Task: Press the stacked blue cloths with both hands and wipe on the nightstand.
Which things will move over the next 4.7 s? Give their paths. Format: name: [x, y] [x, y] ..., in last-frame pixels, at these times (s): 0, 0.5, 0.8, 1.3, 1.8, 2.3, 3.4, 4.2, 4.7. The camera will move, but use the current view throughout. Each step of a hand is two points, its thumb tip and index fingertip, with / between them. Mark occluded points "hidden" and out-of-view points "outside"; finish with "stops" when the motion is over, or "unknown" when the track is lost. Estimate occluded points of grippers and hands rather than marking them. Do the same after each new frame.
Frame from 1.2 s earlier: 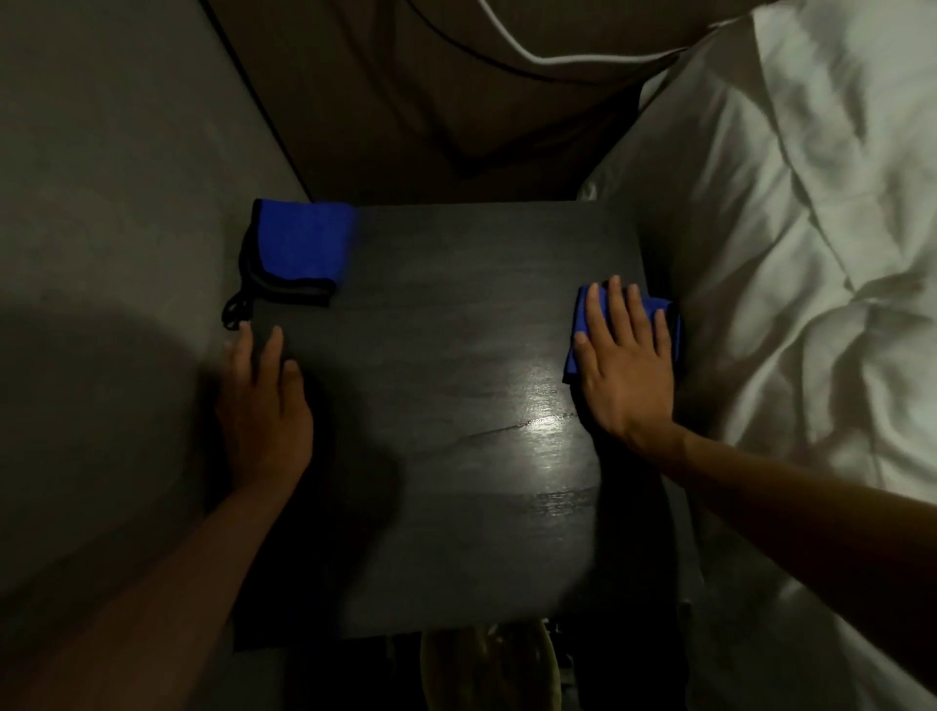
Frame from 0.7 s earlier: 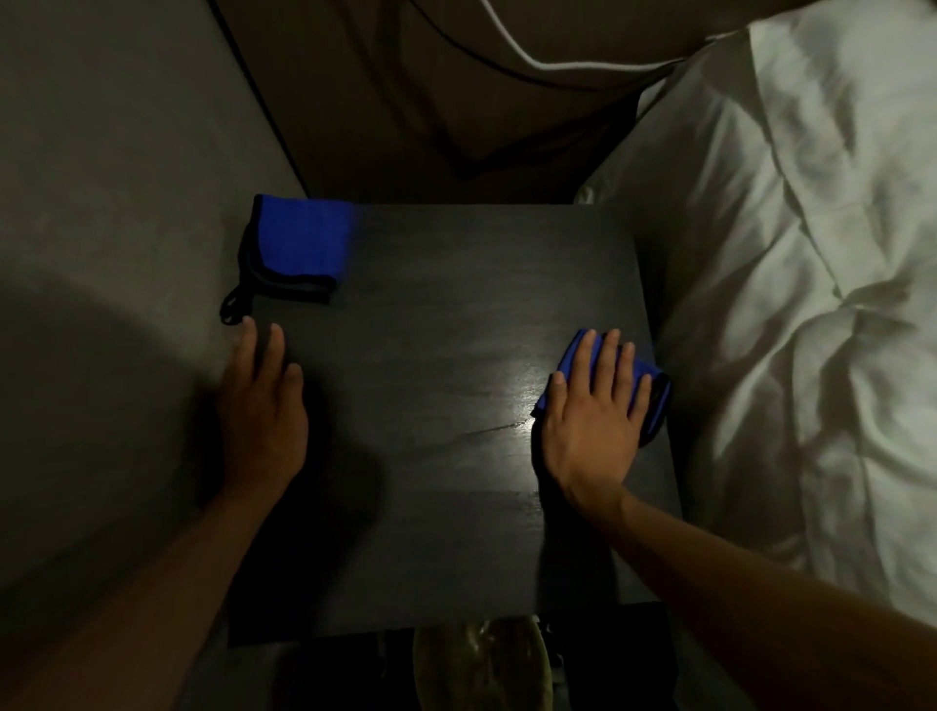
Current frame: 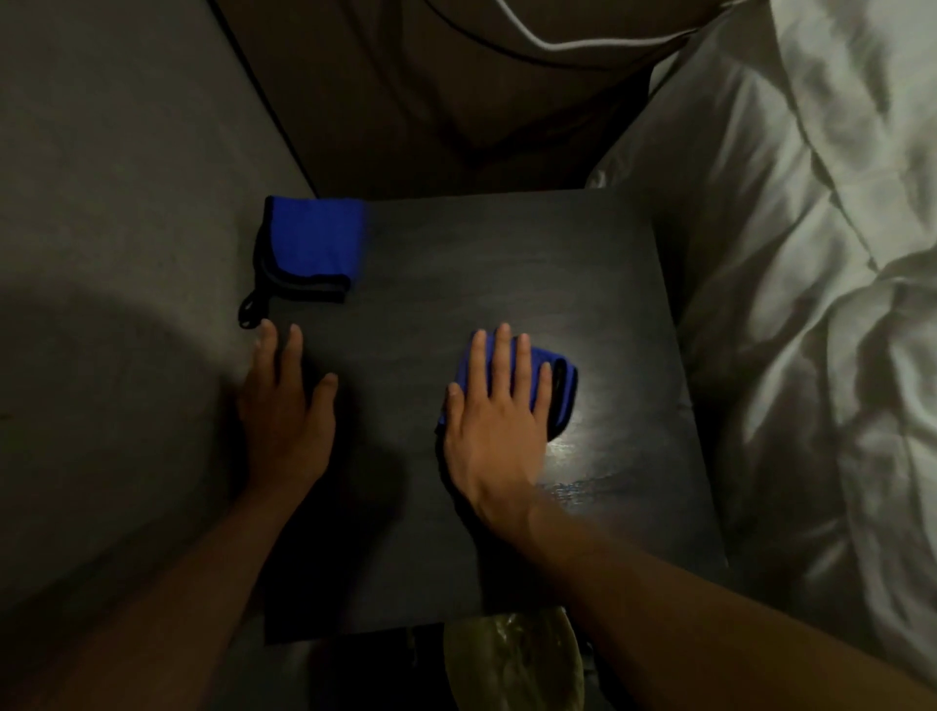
folded blue cloth with black trim: [511, 388] [403, 379] [360, 388] [331, 413] [381, 449] [469, 456] [644, 412] [614, 474] [520, 490]
left hand: [323, 377]/[289, 328] [302, 336]/[297, 333] [310, 340]/[284, 306] [330, 358]/[294, 329] [348, 372]/[302, 331] [379, 401]/[329, 342] [392, 400]/[325, 337] [347, 397]/[327, 340] [328, 387]/[328, 335]
right hand: [461, 383]/[489, 332] [344, 399]/[354, 337] [299, 440]/[295, 361] [286, 492]/[267, 442] [369, 508]/[333, 474] [460, 496]/[417, 456] [616, 429]/[597, 376] [560, 465]/[597, 419] [460, 483]/[502, 435]

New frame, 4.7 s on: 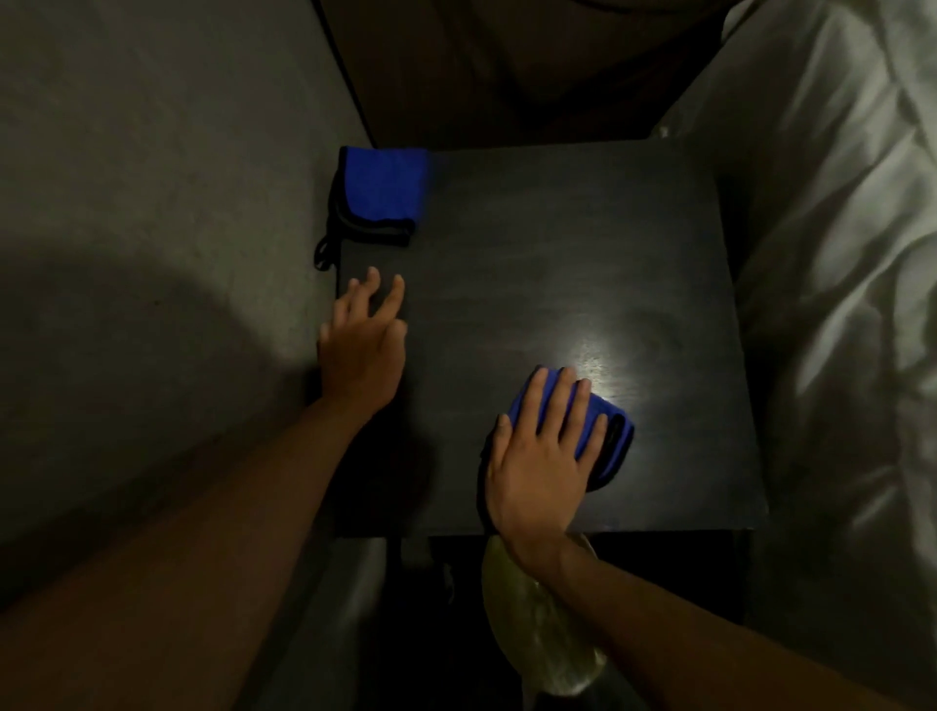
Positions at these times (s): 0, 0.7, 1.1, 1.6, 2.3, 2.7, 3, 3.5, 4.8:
folded blue cloth with black trim: [567, 427] [409, 417] [390, 443] [452, 454] [608, 464] [697, 464] [714, 436] [698, 296] [490, 201]
left hand: [394, 323]/[395, 277] [394, 311]/[395, 275] [410, 320]/[394, 276] [432, 341]/[396, 277] [431, 340]/[392, 277] [429, 341]/[392, 278] [430, 344]/[393, 278] [408, 308]/[389, 286] [426, 214]/[406, 164]
right hand: [510, 417]/[552, 376] [345, 457]/[346, 405] [356, 492]/[337, 457] [446, 505]/[405, 472] [588, 509]/[554, 457] [670, 496]/[648, 440] [682, 455]/[668, 399] [668, 310]/[663, 260] [464, 226]/[458, 170]

